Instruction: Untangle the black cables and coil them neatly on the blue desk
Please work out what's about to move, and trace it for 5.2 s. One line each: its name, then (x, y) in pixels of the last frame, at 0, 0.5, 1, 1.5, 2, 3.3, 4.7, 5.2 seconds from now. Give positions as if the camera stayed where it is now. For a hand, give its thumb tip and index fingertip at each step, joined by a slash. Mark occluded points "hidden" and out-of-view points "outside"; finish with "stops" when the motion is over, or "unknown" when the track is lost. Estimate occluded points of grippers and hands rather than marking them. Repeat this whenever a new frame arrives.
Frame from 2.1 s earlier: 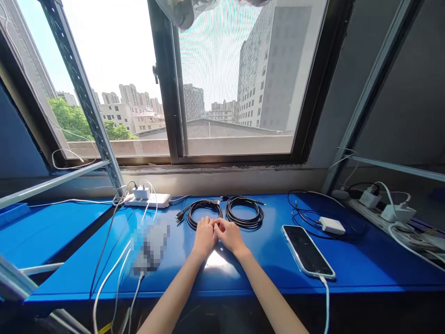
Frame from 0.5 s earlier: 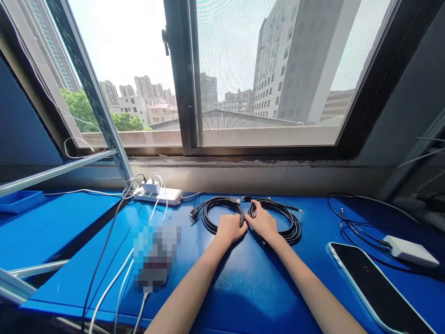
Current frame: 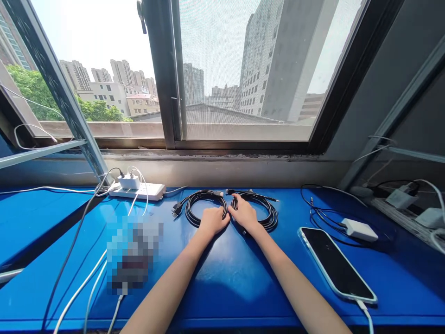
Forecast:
coiled black cable: (256, 210) (257, 211) (257, 211) (257, 211) (257, 210) (265, 194) (252, 206) (252, 207)
right hand: (230, 206)/(231, 195) (231, 206)/(231, 195) (230, 206)/(231, 195) (230, 206)/(231, 195) (233, 205)/(232, 205) (242, 196)/(240, 191) (229, 207)/(235, 195) (229, 209)/(231, 206)

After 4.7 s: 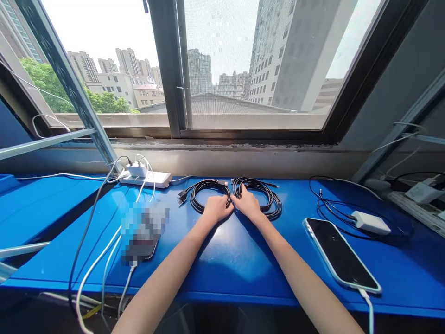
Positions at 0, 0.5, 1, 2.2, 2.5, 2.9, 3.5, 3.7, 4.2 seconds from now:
coiled black cable: (255, 195) (255, 196) (259, 188) (246, 181) (242, 180) (234, 146) (204, 131) (212, 123) (213, 135)
left hand: (230, 203)/(225, 205) (231, 204)/(225, 206) (230, 202)/(226, 207) (227, 183)/(225, 184) (220, 176)/(224, 186) (212, 133)/(213, 160) (192, 103)/(199, 127) (178, 102)/(185, 123) (199, 101)/(199, 128)
right hand: (232, 196)/(239, 184) (232, 197)/(234, 195) (244, 182)/(245, 183) (219, 193)/(217, 191) (218, 193)/(214, 189) (211, 169)/(208, 162) (211, 126)/(205, 132) (251, 100)/(240, 111) (231, 119)/(226, 127)

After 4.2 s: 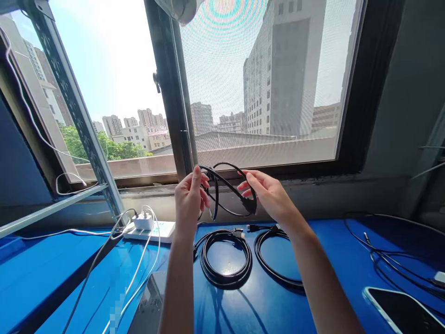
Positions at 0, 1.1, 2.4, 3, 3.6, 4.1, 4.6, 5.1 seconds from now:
coiled black cable: (222, 189) (227, 193) (218, 210) (223, 195) (220, 199) (234, 199) (231, 197) (224, 200)
left hand: (205, 163)/(207, 185) (168, 168)/(163, 197) (211, 174)/(199, 179) (243, 177)/(224, 169) (218, 175)/(214, 173) (154, 174)/(166, 197) (186, 175)/(192, 186) (145, 169)/(169, 181)
right hand: (240, 171)/(235, 175) (263, 165)/(272, 164) (229, 182)/(226, 182) (246, 166)/(235, 173) (246, 173)/(244, 181) (332, 147)/(317, 147) (305, 161)/(305, 133) (288, 163)/(280, 154)

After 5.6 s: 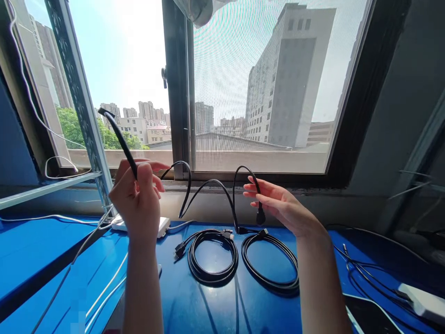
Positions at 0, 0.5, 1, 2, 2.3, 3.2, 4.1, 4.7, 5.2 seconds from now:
coiled black cable: (209, 190) (205, 192) (208, 189) (239, 201) (236, 206) (251, 217) (235, 203) (219, 193) (223, 187)
left hand: (148, 163)/(168, 174) (143, 164)/(172, 177) (159, 170)/(193, 192) (222, 164)/(241, 196) (231, 177)/(243, 210) (233, 199)/(237, 199) (235, 189)/(216, 204) (192, 157)/(179, 192) (198, 158)/(184, 193)
right hand: (252, 198)/(250, 182) (238, 189)/(231, 180) (228, 179)/(223, 176) (226, 180)/(229, 193) (232, 193)/(242, 218) (236, 199)/(230, 190) (247, 180)/(245, 185) (247, 181)/(247, 170) (233, 180)/(244, 155)

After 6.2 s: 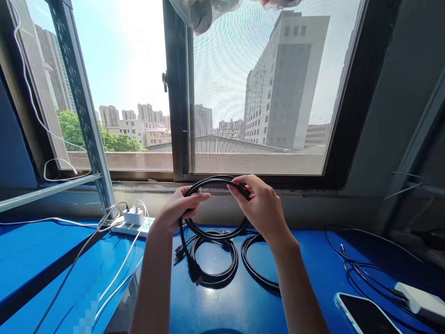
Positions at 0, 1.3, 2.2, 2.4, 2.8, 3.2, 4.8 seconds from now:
coiled black cable: (216, 208) (215, 207) (217, 217) (213, 214) (223, 200) (220, 189) (214, 251)
left hand: (214, 197)/(197, 204) (200, 186)/(196, 201) (206, 190)/(196, 200) (203, 191)/(194, 201) (212, 198)/(209, 204) (204, 190)/(208, 196) unknown
right hand: (228, 185)/(228, 186) (226, 192)/(221, 187) (223, 194)/(216, 181) (224, 195)/(216, 182) (236, 184)/(226, 172) (236, 180)/(230, 165) (222, 236)/(231, 230)

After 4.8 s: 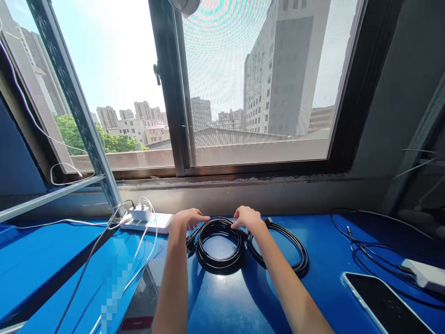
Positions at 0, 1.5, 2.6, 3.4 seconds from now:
coiled black cable: (220, 240) hidden (240, 244) (240, 244)
coiled black cable: (278, 249) (281, 237) (296, 224) (294, 204)
right hand: (227, 226)/(235, 220) (271, 215)/(273, 215) (280, 194)/(280, 194) (276, 154)/(273, 141)

